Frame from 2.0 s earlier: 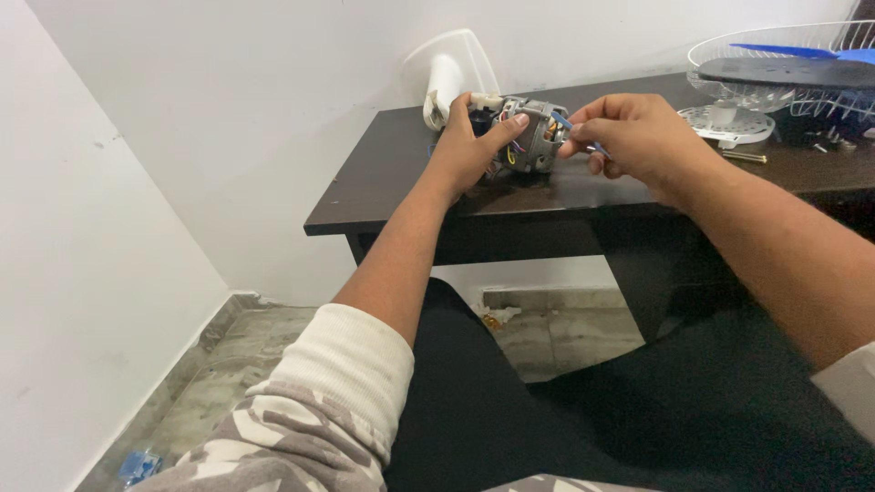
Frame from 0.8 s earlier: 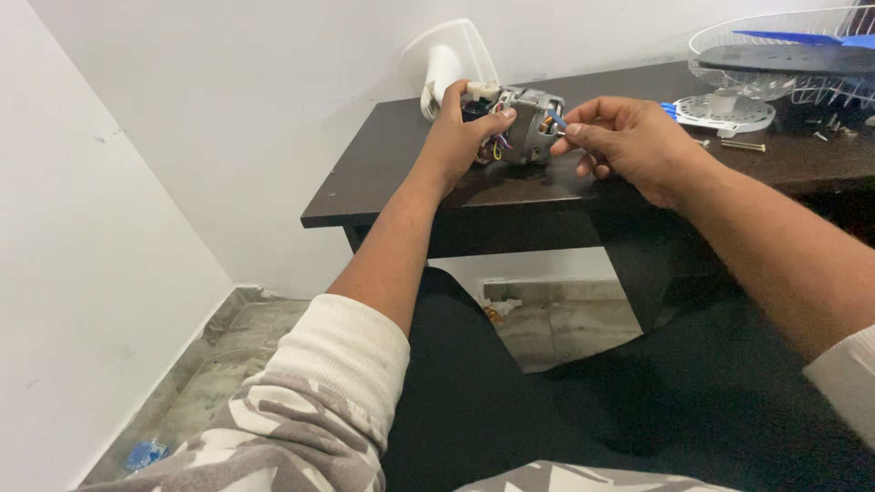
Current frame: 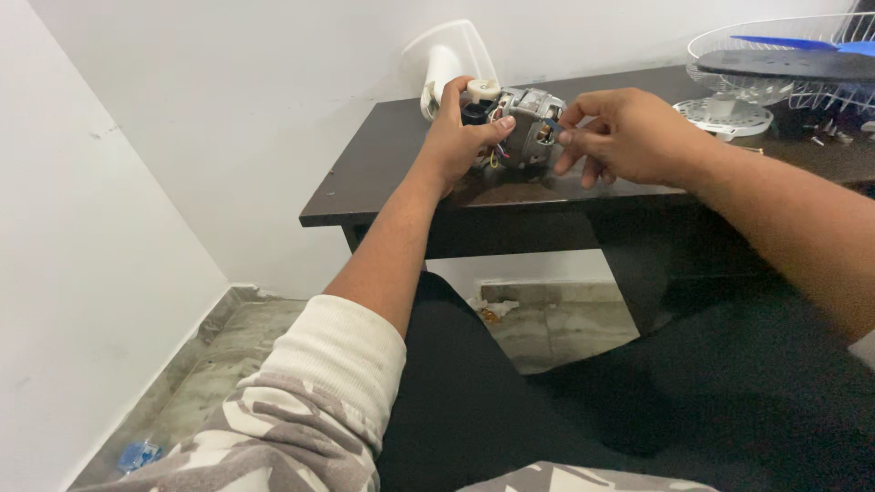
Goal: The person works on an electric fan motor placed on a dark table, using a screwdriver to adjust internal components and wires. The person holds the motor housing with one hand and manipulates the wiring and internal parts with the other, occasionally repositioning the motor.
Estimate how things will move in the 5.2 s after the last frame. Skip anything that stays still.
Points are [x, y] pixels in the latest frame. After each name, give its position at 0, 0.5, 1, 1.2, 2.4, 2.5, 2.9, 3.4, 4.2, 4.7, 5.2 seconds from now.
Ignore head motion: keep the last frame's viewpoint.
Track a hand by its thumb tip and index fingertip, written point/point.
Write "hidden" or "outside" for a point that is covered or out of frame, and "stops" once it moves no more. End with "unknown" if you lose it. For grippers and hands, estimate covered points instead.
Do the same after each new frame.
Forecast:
right hand: [564, 134]/[561, 137] [569, 126]/[566, 141] [566, 123]/[565, 136] [564, 124]/[564, 118] [562, 122]/[565, 137] [564, 123]/[567, 123] [566, 117]/[572, 113] [566, 118]/[555, 127] [564, 121]/[557, 124] [562, 118]/[563, 120] [569, 122]/[574, 108]

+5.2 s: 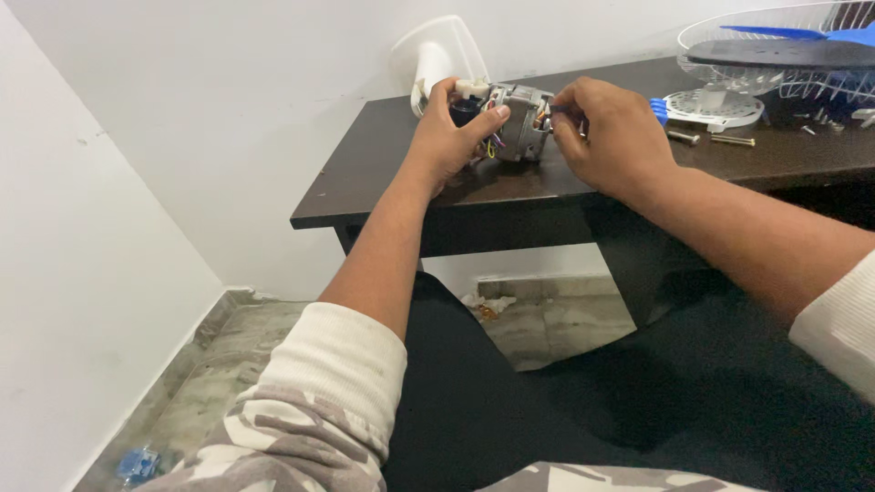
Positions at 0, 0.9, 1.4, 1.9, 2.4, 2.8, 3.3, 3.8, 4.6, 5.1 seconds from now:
thin blue tool: [550, 109] [622, 52] [612, 61] [557, 122] [565, 109] [545, 126] [539, 133] [541, 135] [546, 128] [546, 121]
left hand: [502, 114]/[457, 86] [509, 105]/[485, 79] [541, 120]/[495, 80] [553, 129]/[493, 71] [542, 129]/[481, 73] [532, 144]/[486, 77] [523, 143]/[487, 81] [520, 145]/[492, 81] [525, 139]/[494, 84] [529, 134]/[496, 79]
right hand: [559, 120]/[564, 106] [621, 68]/[612, 52] [617, 77]/[615, 73] [570, 135]/[562, 128] [586, 112]/[578, 125] [564, 132]/[549, 141] [565, 131]/[549, 151] [569, 129]/[552, 151] [574, 131]/[560, 149] [570, 136]/[569, 133]

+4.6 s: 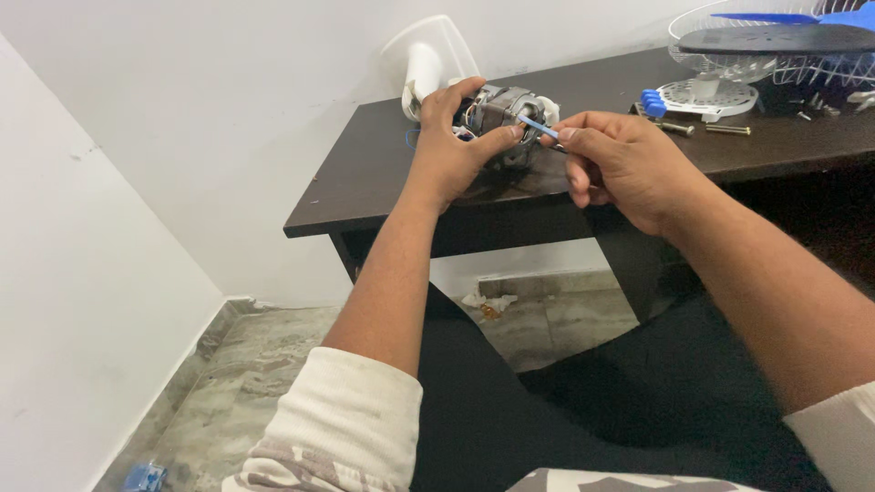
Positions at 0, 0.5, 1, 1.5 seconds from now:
right hand: [567, 129]/[553, 148] [563, 134]/[562, 130] [566, 102]/[554, 130] [555, 104]/[547, 125]

